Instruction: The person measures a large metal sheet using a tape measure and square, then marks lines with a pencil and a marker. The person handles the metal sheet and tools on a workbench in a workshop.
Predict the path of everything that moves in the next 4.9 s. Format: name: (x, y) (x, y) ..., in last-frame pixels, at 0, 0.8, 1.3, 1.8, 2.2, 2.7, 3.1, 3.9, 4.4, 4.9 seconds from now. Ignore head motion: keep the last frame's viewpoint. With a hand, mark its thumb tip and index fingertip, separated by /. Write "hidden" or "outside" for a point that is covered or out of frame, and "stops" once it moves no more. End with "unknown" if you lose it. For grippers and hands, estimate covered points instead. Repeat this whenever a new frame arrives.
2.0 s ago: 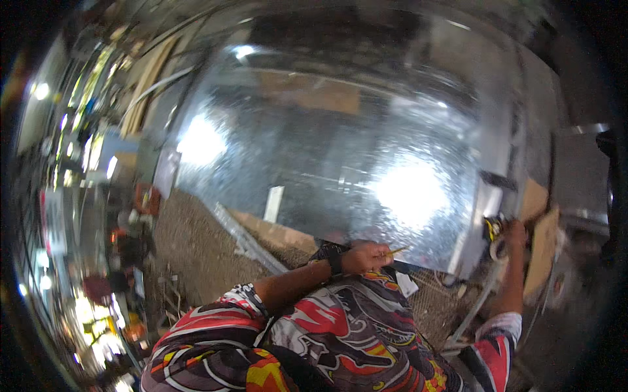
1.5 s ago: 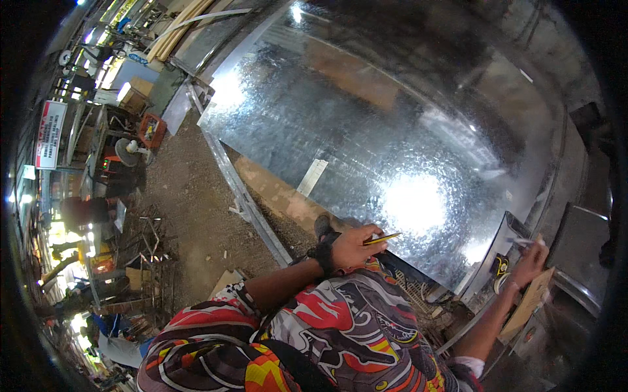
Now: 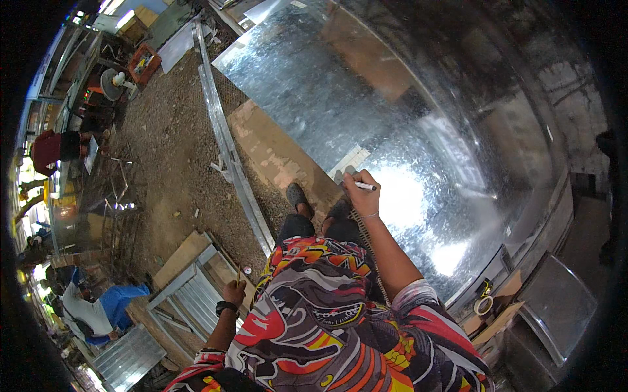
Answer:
yellow and black pencil: (238, 277) (240, 265) (241, 263) (243, 265) (242, 262) (231, 253) (218, 225) (216, 212) (217, 219) (215, 212)
white marker with black end: (363, 185) (365, 183) (358, 175) (357, 175) (373, 167) (378, 163) (378, 162) (376, 163) (385, 180) (374, 178)
left hand: (244, 280)/(242, 288) (247, 269)/(245, 275) (249, 267)/(247, 275) (250, 267)/(248, 275) (249, 266)/(247, 272) (237, 258)/(234, 264) (225, 227)/(220, 235) (220, 218)/(216, 225) (222, 224)/(218, 229) (219, 218)/(215, 224)
right hand: (345, 177)/(349, 182) (348, 173)/(354, 180) (341, 168)/(349, 176) (339, 168)/(350, 178) (356, 158)/(362, 168) (361, 152)/(366, 162) (360, 152)/(366, 163) (360, 153)/(365, 164) (368, 167)/(373, 176) (356, 169)/(358, 173)

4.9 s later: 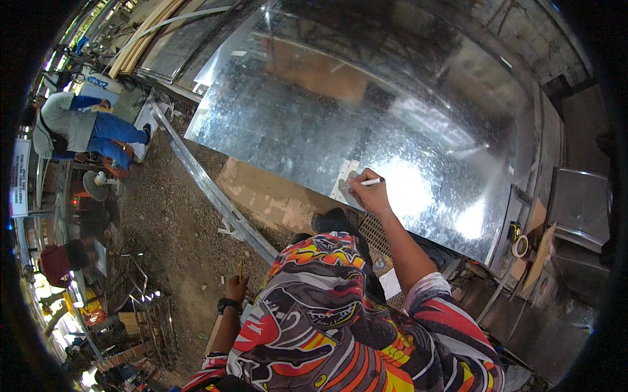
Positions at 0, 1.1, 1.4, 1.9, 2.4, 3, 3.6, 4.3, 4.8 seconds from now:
white marker with black end: (370, 181) (365, 174) (365, 175) (366, 172) (371, 178) (376, 173) (376, 173) (370, 179) (361, 192)
right hand: (351, 181)/(354, 184) (349, 167)/(356, 176) (348, 168)/(355, 177) (349, 166)/(356, 174) (357, 170)/(362, 180) (361, 165)/(364, 171) (359, 166)/(361, 171) (352, 174)/(358, 182) (345, 185)/(352, 194)

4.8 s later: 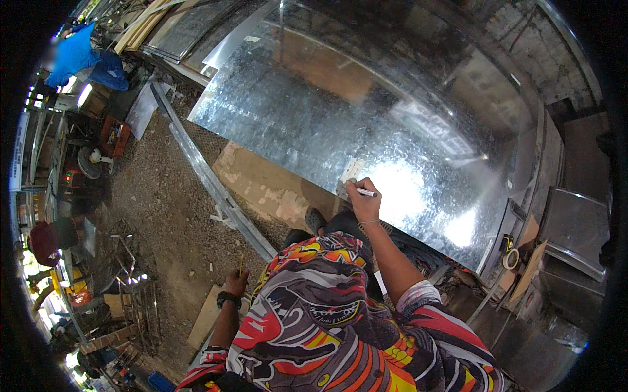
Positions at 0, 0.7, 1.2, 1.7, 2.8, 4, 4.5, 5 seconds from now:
yellow and black pencil: (240, 267) (240, 265) (241, 262) (241, 262) (218, 276) hidden hidden hidden
white marker with black end: (364, 191) (366, 192) (368, 195) (374, 194) (241, 125) (204, 123) (208, 120) (211, 121)
left hand: (248, 270)/(245, 276) (247, 268)/(244, 273) (248, 266)/(245, 273) (248, 265)/(245, 271) (225, 276)/(226, 282) (197, 190)/(193, 197) (193, 171)/(187, 176) (183, 191)/(177, 197)
right hand: (349, 183)/(355, 192) (351, 183)/(356, 193) (354, 187)/(359, 197) (359, 185)/(364, 194) (227, 127)/(234, 127) (199, 122)/(204, 124) (199, 119)/(205, 119) (201, 118)/(206, 121)

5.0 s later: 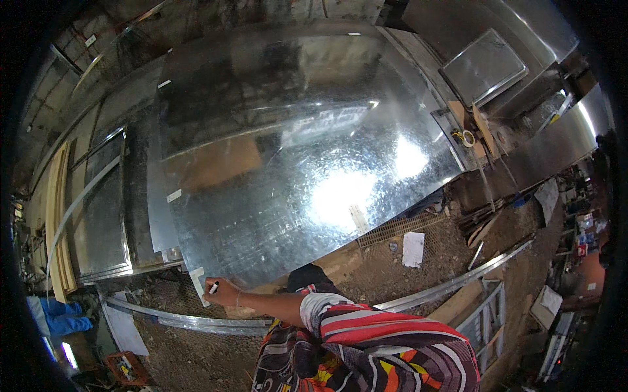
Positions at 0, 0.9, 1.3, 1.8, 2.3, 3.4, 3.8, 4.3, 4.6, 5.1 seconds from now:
yellow and black pencil: hidden (268, 306) (339, 224) (326, 224) (403, 171) (419, 152) stops
white marker with black end: (213, 288) (366, 238) (405, 203) (437, 229) (471, 176) (460, 158) stops
left hand: (250, 353)/(252, 361) (277, 306)/(272, 308) (344, 230)/(330, 235) (330, 228)/(322, 230) (398, 173)/(400, 163) (412, 150)/(411, 140) stops
right hand: (204, 294)/(210, 292) (351, 234)/(350, 230) (392, 203)/(390, 202) (424, 222)/(424, 223) (461, 173)/(464, 174) (451, 155)/(453, 158) stops

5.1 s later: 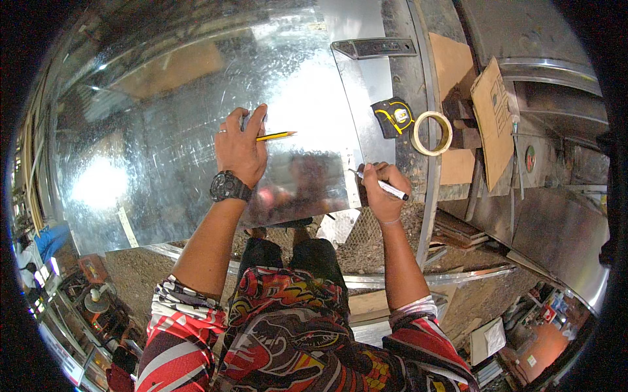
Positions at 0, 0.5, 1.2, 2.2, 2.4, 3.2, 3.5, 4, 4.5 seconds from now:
yellow and black pencil: (275, 136) (274, 136) (275, 134) (272, 133) (274, 133) (274, 132) (275, 133) (275, 133) (257, 126)
white marker with black end: (385, 186) (384, 187) (398, 184) (387, 206) (390, 205) (389, 206) (388, 206) (389, 206) (423, 180)
right hand: (367, 167)/(371, 174) (365, 169)/(371, 177) (377, 167)/(380, 176) (368, 189)/(372, 197) (369, 187)/(376, 200) (369, 189)/(379, 203) (368, 190)/(379, 204) (369, 189)/(382, 204) (401, 162)/(397, 167)

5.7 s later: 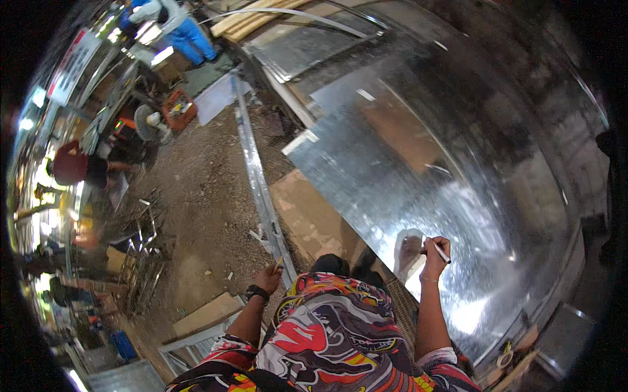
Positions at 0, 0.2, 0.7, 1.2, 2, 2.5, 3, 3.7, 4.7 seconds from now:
yellow and black pencil: (277, 266) (276, 266) (222, 255) (220, 226) (218, 222) (220, 220) (221, 221) (223, 219) (303, 217)
white marker with black end: (441, 252) (406, 204) (328, 161) (317, 162) (317, 164) (307, 169) (307, 169) (305, 173) (344, 228)
left hand: (278, 273)/(278, 270) (279, 270)/(278, 270) (223, 252)/(224, 253) (222, 230)/(223, 232) (222, 225)/(223, 227) (223, 224)/(226, 225) (223, 225)/(226, 226) (225, 224)/(227, 226) (300, 218)/(307, 209)
right hand: (428, 238)/(433, 240) (393, 198)/(400, 197) (319, 153)/(322, 160) (312, 150)/(314, 155) (310, 153)/(311, 158) (298, 159)/(301, 165) (298, 159)/(300, 165) (297, 163)/(300, 168) (349, 215)/(342, 221)

